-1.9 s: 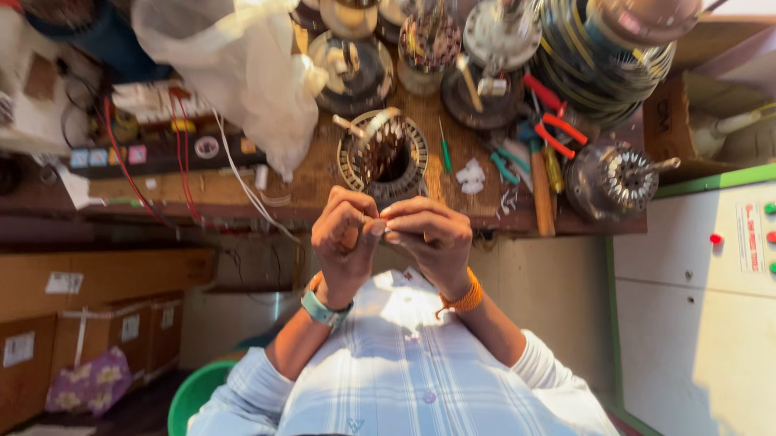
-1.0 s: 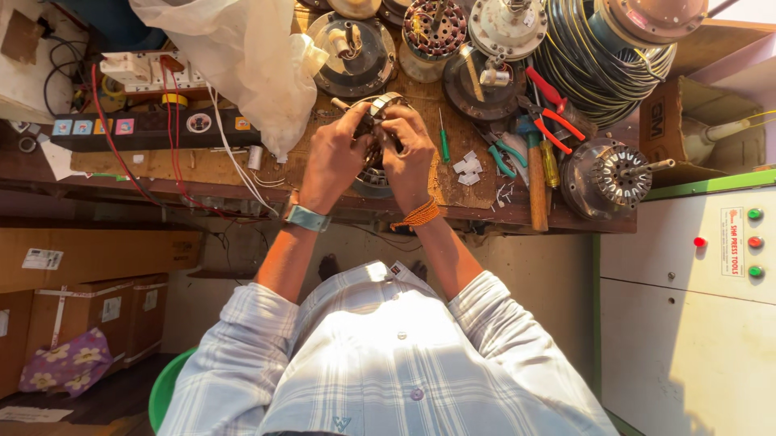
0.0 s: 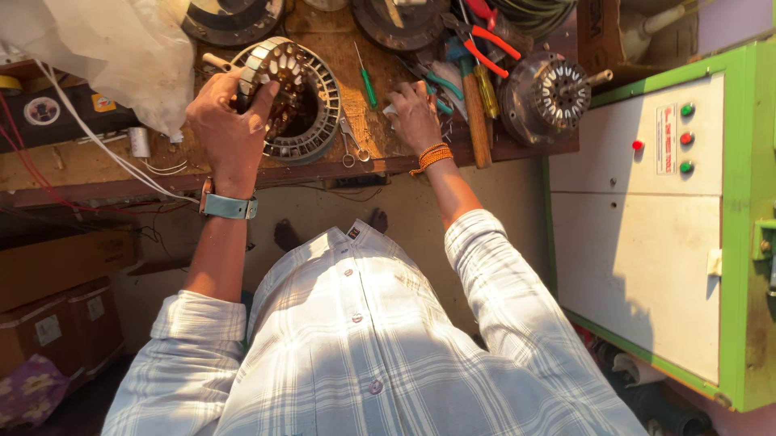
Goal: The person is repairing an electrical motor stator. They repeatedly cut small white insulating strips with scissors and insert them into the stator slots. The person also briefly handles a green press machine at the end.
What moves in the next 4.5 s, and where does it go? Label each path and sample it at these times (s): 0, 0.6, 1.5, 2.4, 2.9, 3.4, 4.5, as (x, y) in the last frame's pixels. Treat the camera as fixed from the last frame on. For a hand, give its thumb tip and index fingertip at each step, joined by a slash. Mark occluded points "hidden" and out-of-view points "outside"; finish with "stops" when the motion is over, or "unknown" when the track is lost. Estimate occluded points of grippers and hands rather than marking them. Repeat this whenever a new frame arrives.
steel scissors: (348, 133) (348, 133) hidden (353, 161) (314, 186) (318, 179) (323, 183)
copper-wound motor stator with shaft: (274, 85) (252, 93) stops
small white insulating strip: (390, 111) (388, 128) (355, 166) (317, 146) (293, 140) (302, 133) (300, 142)
left hand: (272, 82)/(251, 75) (299, 168)/(299, 159) (359, 163)/(361, 152) (314, 144)/(308, 132) (290, 143)/(287, 100) (294, 125)/(305, 120) (292, 132)/(300, 124)
right hand: (383, 109)/(385, 89) (388, 122)/(387, 120) (359, 160)/(365, 161) (355, 186)/(368, 154) (336, 250)/(297, 225) (341, 237)/(299, 212) (346, 245)/(310, 217)

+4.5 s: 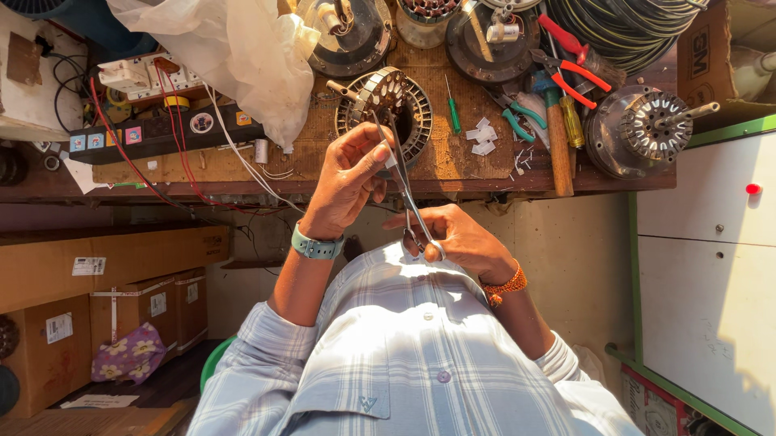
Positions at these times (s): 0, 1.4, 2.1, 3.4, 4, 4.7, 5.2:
steel scissors: (406, 197) (474, 148) (437, 161) hidden hidden hidden hidden
small white insulating strip: (389, 157) (360, 150) (352, 151) (412, 153) (385, 193) (379, 132) (362, 111)
left hand: (384, 148)/(391, 142) (356, 136)/(356, 133) (353, 157)/(348, 131) (419, 167)/(413, 142) (385, 189)/(371, 200) (279, 208)/(281, 173) (203, 301)/(211, 243)
right hand: (422, 259)/(388, 230) (453, 197)/(446, 190) (428, 152)/(421, 148) (419, 151)/(418, 154) (395, 202)/(397, 195) (381, 138)/(387, 140) (363, 119)/(373, 120)

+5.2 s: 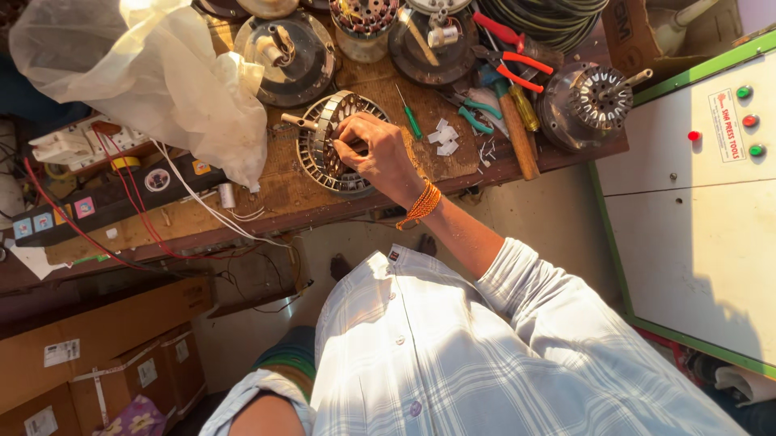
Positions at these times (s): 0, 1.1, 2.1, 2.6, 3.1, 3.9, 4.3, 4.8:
small white insulating strip: hidden hidden hidden hidden (443, 140) (425, 185) (420, 176) (404, 197)
left hand: (242, 370)/(239, 310) outside/(244, 345) (358, 172)/(315, 131) (344, 132)/(312, 119) (340, 133)/(319, 131) (420, 183)/(428, 171) (417, 177)/(412, 169) (408, 199)/(404, 185)
right hand: (338, 144)/(348, 143) (345, 143)/(351, 142) (344, 142)/(352, 139) (451, 153)/(449, 152) (439, 141)/(441, 126) (431, 169)/(420, 169) (419, 184)/(417, 173) (413, 198)/(413, 193)

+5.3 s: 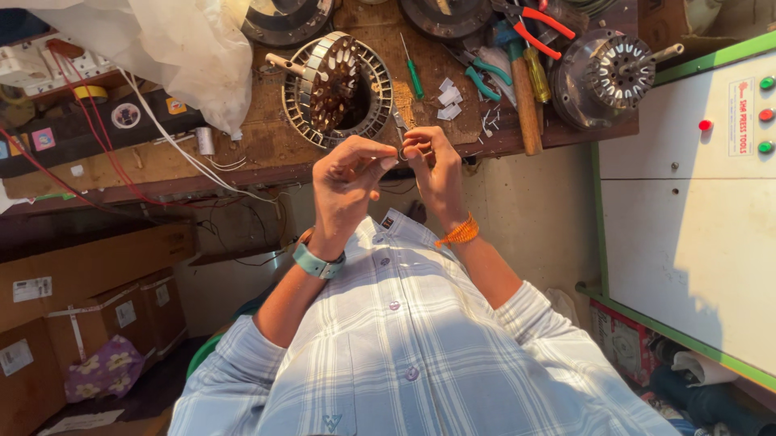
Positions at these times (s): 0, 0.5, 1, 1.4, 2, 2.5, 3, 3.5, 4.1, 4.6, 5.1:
steel scissors: (398, 121) (404, 140) (420, 155) (380, 179) (368, 183) (362, 189) (363, 192) (378, 189) (411, 123) (411, 107) (411, 107)
small white insulating strip: (395, 159) (367, 153) (367, 126) (356, 123) (342, 141) (334, 156) (332, 158) (336, 155) (346, 173) (354, 149) (362, 137)
left hand: (391, 162)/(392, 153) (372, 154)/(359, 121) (367, 126)/(362, 87) (355, 128)/(364, 111) (333, 131)/(340, 127) (324, 139)/(330, 138) (321, 145)/(327, 139) (322, 150)/(326, 143) (338, 175)/(339, 167) (348, 153)/(345, 148) (361, 145)/(359, 131)
right hand: (403, 147)/(410, 136) (407, 168)/(419, 129) (417, 216)/(388, 192) (404, 261)/(357, 232) (394, 262)/(370, 243) (394, 262)/(378, 245) (393, 261)/(381, 246) (403, 244)/(397, 235) (408, 135)/(416, 118) (355, 146)/(356, 133) (371, 136)/(370, 132)

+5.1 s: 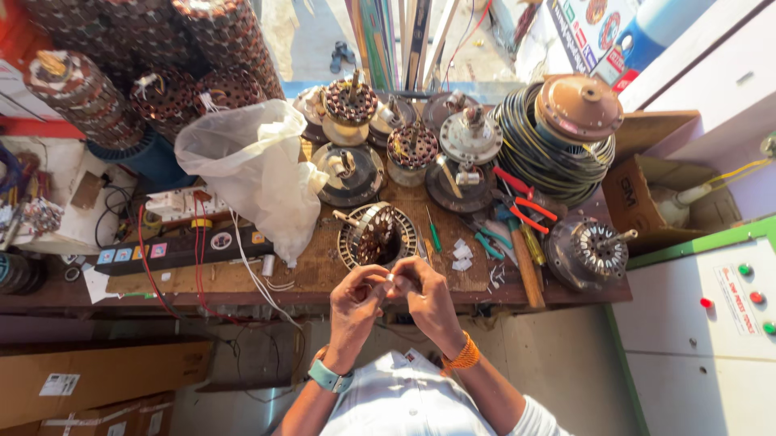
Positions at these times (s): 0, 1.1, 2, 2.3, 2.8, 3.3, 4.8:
steel scissors: (428, 251) (428, 251) (428, 251) (428, 251) (428, 251) (428, 251) (432, 309)
small white insulating strip: hidden hidden hidden hidden (465, 270) (467, 269) (410, 276)
left hand: (389, 283)/(389, 273) (388, 297)/(390, 298) (371, 251)/(363, 223) (377, 226)/(363, 217) (378, 230)/(363, 214) (371, 230)/(359, 220) (408, 278)/(406, 266)
right hand: (398, 277)/(397, 275) (400, 302)/(404, 295) (379, 238)/(381, 229) (462, 266)/(461, 261) (469, 267)/(467, 255) (472, 273)/(470, 259) (440, 323)/(449, 296)

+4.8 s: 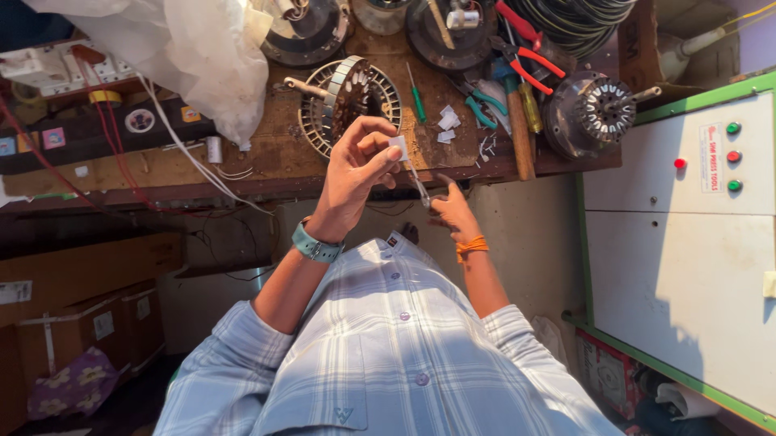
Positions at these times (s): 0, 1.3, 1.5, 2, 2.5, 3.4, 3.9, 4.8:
steel scissors: (418, 183) (402, 190) (397, 186) (392, 186) (388, 187) (387, 199) (417, 152) (421, 128)
small white insulating strip: (399, 148) (389, 149) (382, 147) (376, 146) (369, 152) (367, 173) (337, 167) (366, 169)
left hand: (396, 151)/(393, 136) (383, 141)/(393, 133) (376, 140)/(387, 132) (372, 140)/(381, 131) (362, 143)/(369, 140) (361, 163)/(362, 160) (334, 174)/(331, 152) (364, 176)/(359, 171)
right hand: (425, 196)/(433, 167) (424, 259)/(372, 232) (420, 257)/(371, 228) (414, 254)/(364, 227) (408, 257)/(375, 244) (412, 268)/(403, 258) (409, 167)/(422, 152) (374, 173)/(376, 164)

